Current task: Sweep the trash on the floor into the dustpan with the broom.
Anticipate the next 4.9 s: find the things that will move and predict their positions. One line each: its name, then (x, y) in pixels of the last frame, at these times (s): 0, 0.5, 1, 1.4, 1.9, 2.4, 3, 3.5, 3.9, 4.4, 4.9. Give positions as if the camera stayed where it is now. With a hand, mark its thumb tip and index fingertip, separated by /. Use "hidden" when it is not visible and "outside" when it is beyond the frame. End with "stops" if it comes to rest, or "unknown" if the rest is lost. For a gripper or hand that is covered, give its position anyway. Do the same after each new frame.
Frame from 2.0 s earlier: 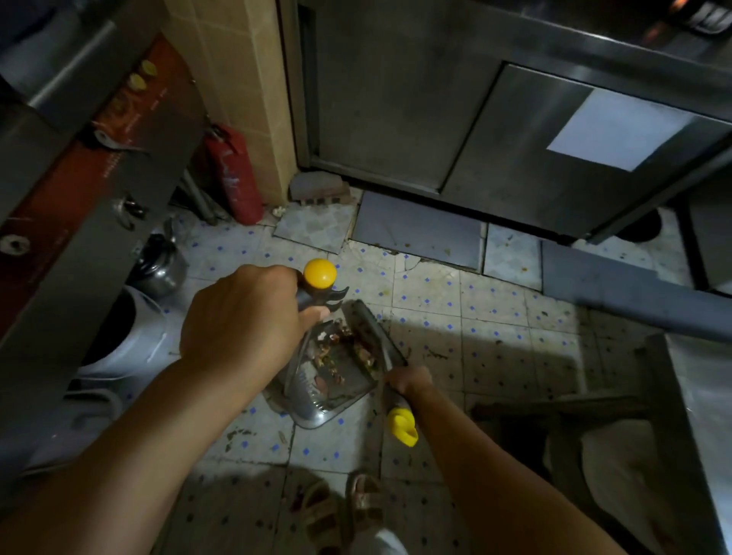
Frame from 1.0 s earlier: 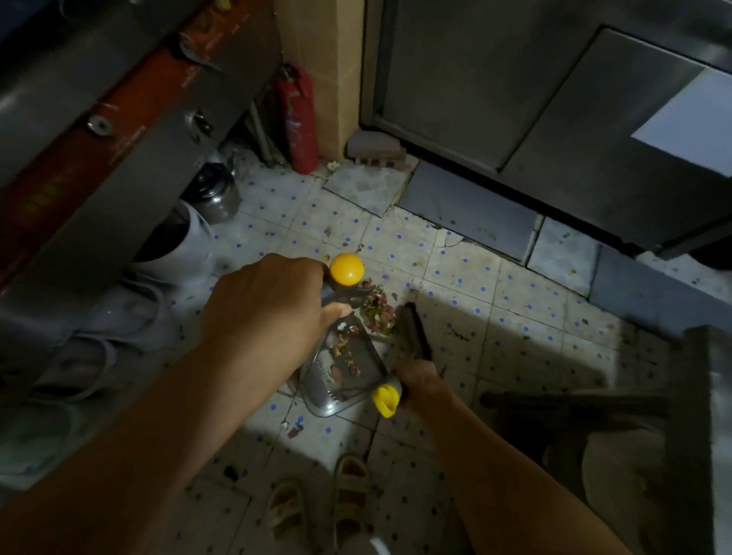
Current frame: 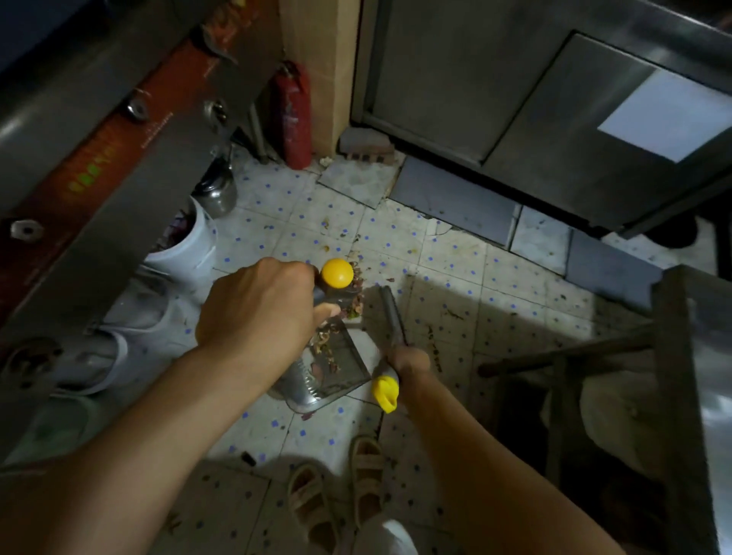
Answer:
gray dustpan with yellow-tipped handle: (325, 362) (348, 372) (321, 364) (303, 338) (325, 262) (341, 207) (298, 269) (264, 313) (284, 263) (319, 203) (321, 232)
gray broom with yellow-tipped handle: (396, 334) (427, 367) (374, 340) (366, 314) (405, 253) (395, 232) (355, 285) (340, 309) (361, 265) (377, 214) (369, 266)
pile of food scraps: (353, 295) (353, 295) (353, 295) (350, 289) (353, 265) (353, 265) (335, 289) (329, 318) (343, 316) stops
left hand: (342, 297)/(308, 290) (365, 314)/(334, 303) (339, 305)/(310, 297) (317, 279)/(284, 268) (325, 207)/(292, 204) (336, 177)/(310, 178) (292, 212)/(259, 219) (258, 236)/(201, 252) (275, 197)/(226, 204) (312, 164)/(281, 162) (314, 187)/(280, 188)
right hand: (387, 353)/(386, 352) (413, 384)/(411, 386) (364, 354)/(363, 353) (368, 326)/(366, 325) (402, 267)/(404, 270) (388, 249)/(393, 252) (353, 307)/(354, 311) (352, 330)/(350, 328) (366, 286)/(374, 285) (374, 231)/(383, 233) (381, 280)/(397, 272)

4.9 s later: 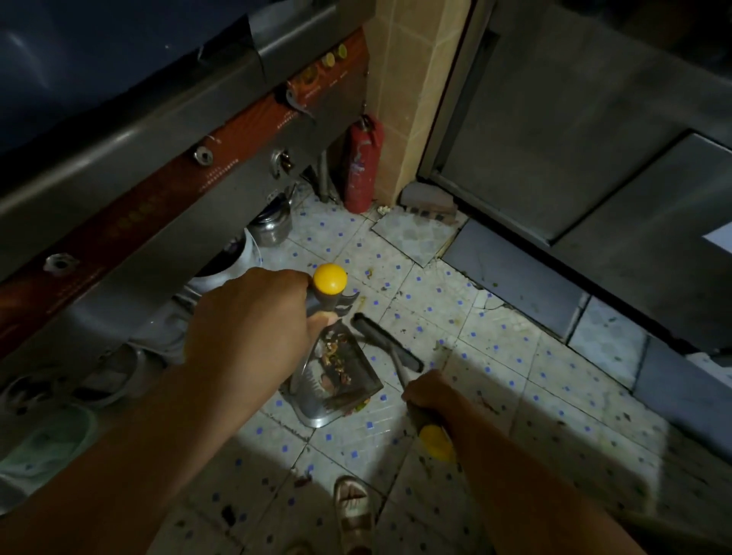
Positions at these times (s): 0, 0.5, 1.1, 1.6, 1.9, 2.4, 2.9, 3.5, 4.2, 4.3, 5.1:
gray dustpan with yellow-tipped handle: (332, 372) (335, 477) (428, 441) (321, 507) outside outside outside outside (183, 337) (206, 305) (231, 304)
gray broom with yellow-tipped handle: (397, 362) (417, 403) (470, 387) (391, 419) (327, 460) (248, 524) (271, 425) (286, 351) (306, 269) (311, 258) (304, 285)
pile of food scraps: (360, 405) (360, 405) (360, 405) (360, 405) (323, 412) (303, 434) (318, 427) stops
left hand: (340, 306)/(293, 313) (353, 377)/(307, 388) (433, 368)/(397, 376) (330, 428)/(287, 441) (189, 510)/outside outside outside (40, 421)/outside (173, 254)/(136, 280) (191, 234)/(157, 263) (206, 237)/(190, 251)
right hand: (406, 385)/(428, 375) (428, 441)/(437, 449) (475, 417)/(478, 421) (387, 458)/(389, 457) (320, 506)/(328, 499) outside/(279, 552) (277, 457)/(300, 440) (290, 376)/(302, 372) (311, 294)/(314, 292) (315, 278)/(320, 275) (318, 302)/(321, 298)

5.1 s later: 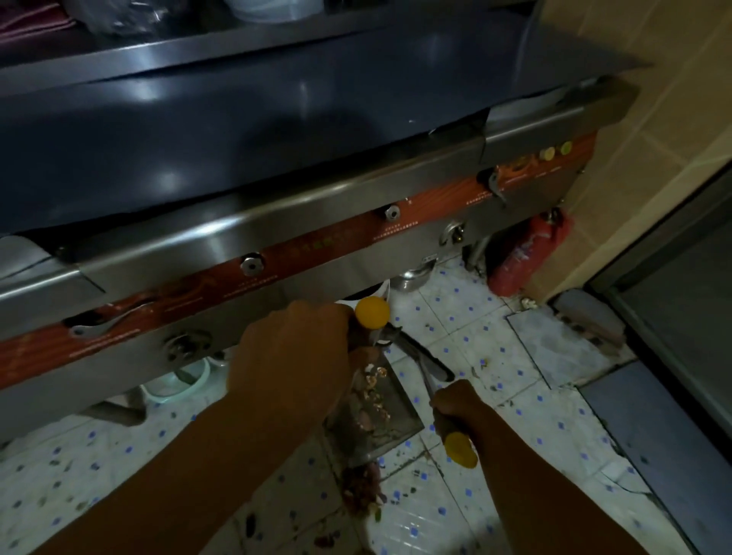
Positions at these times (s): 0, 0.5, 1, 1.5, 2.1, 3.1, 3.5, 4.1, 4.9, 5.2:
gray dustpan with yellow-tipped handle: (373, 409) outside outside outside outside hidden outside hidden outside outside
gray broom with yellow-tipped handle: (428, 373) (347, 486) (329, 538) (405, 505) outside outside outside outside (158, 536) (175, 513)
pile of food scraps: (363, 489) (363, 489) (363, 489) (338, 507) (285, 548) outside outside outside outside outside
left hand: (381, 330)/(359, 330) (211, 482)/(157, 472) outside outside outside unknown
right hand: (434, 398)/(440, 398) (363, 509)/(361, 518) outside (394, 552)/(408, 553) outside outside outside outside outside (156, 553)/(180, 542)

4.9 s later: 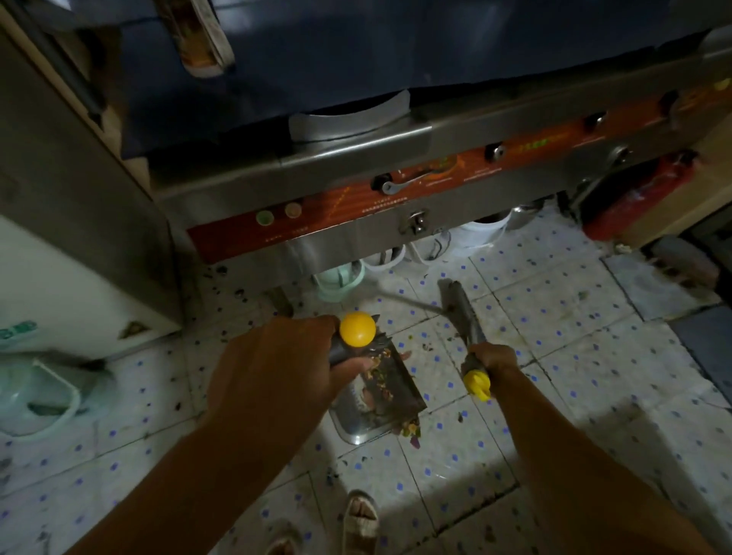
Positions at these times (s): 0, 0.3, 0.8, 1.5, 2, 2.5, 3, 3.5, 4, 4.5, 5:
gray dustpan with yellow-tipped handle: (373, 392) (364, 375) (262, 467) (181, 542) (318, 412) (311, 464) (288, 532) outside outside outside outside
gray broom with yellow-tipped handle: (469, 328) (453, 328) (400, 393) (395, 394) (420, 332) (412, 396) (433, 380) (377, 447) (362, 510) (417, 502) (340, 505)
pile of food scraps: (408, 426) (408, 426) (408, 426) (408, 426) (408, 426) (408, 426) (408, 426) (408, 426) (408, 426) (408, 426) (366, 422)
left hand: (385, 353)/(341, 364) (379, 330)/(346, 334) (288, 407)/(229, 429) (225, 447)/(156, 467) (347, 348)/(296, 358) (346, 388)/(282, 409) (320, 448)/(270, 456) (235, 500)/(163, 526) outside (173, 532)/(118, 534) (163, 539)/(137, 521)
right hand: (468, 352)/(470, 353) (450, 349)/(452, 350) (402, 431)/(412, 439) (399, 434)/(416, 437) (421, 360)/(433, 371) (426, 409)/(434, 418) (452, 411)/(458, 422) (381, 492)/(394, 490) outside (422, 553)/(418, 549) (323, 550)/(327, 547)

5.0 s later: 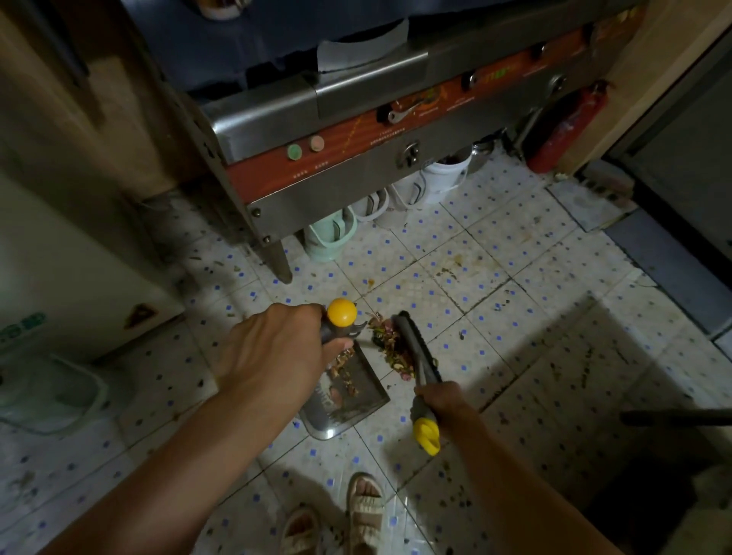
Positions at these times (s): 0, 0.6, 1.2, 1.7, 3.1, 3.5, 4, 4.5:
gray dustpan with yellow-tipped handle: (343, 388) (348, 378) (378, 360) (365, 392) (314, 446) (269, 493) (218, 535) outside
gray broom with yellow-tipped handle: (420, 363) (414, 354) (412, 350) (402, 391) (367, 420) (383, 424) (354, 422) (321, 426)
pile of food scraps: (391, 347) (387, 354) (386, 354) (368, 377) (345, 403) (331, 408) (296, 432) (264, 449)
left hand: (359, 325)/(328, 327) (362, 313)/(336, 311) (386, 299)/(360, 301) (373, 327)/(345, 326) (313, 385)/(285, 394) (258, 422)/(228, 419) (196, 466)/(170, 462) (124, 513)/(92, 520)
right hand: (417, 394)/(417, 396) (431, 375)/(430, 382) (421, 382)/(425, 377) (425, 407)/(423, 411) (380, 450)/(382, 451) (400, 460)/(401, 452) (358, 455)/(349, 450) (343, 443)/(341, 448)

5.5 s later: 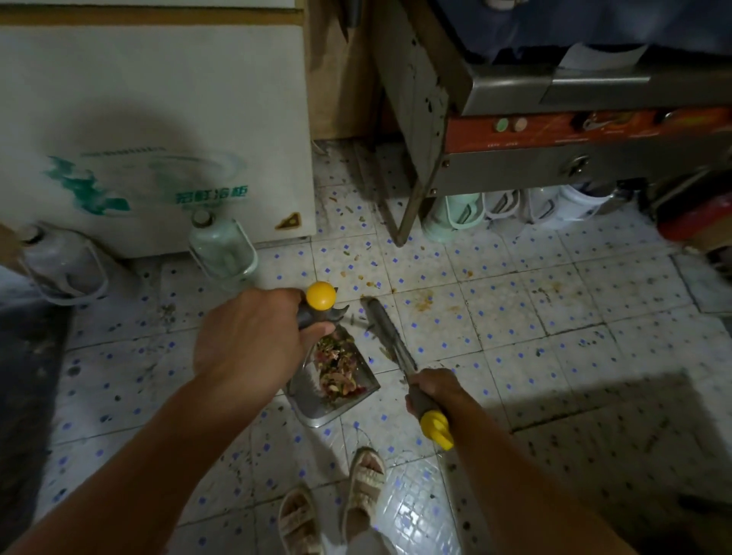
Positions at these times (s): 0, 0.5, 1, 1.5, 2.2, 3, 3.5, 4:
gray dustpan with yellow-tipped handle: (331, 375) (302, 392) (245, 381) (253, 310) (321, 233) (254, 324) (219, 345) (227, 343)
gray broom with yellow-tipped handle: (399, 352) (408, 373) (350, 344) (356, 274) (362, 239) (328, 271) (308, 283) (313, 281)
pile of food scraps: (337, 367) (311, 386) (252, 374) (258, 303) (324, 226) (257, 315) (222, 337) (230, 333)
left hand: (341, 309)/(311, 307) (305, 332)/(276, 327) (248, 307)/(217, 316) (253, 243)/(221, 258) (304, 185)/(282, 198) (224, 265)/(205, 283) (188, 294)/(169, 307) (189, 294)/(167, 311)
right hand: (416, 373)/(414, 377) (411, 396)/(405, 390) (363, 361)/(363, 361) (364, 295)/(369, 299) (371, 254)/(373, 258) (342, 289)/(349, 293) (324, 304)/(332, 306) (329, 302)/(342, 309)

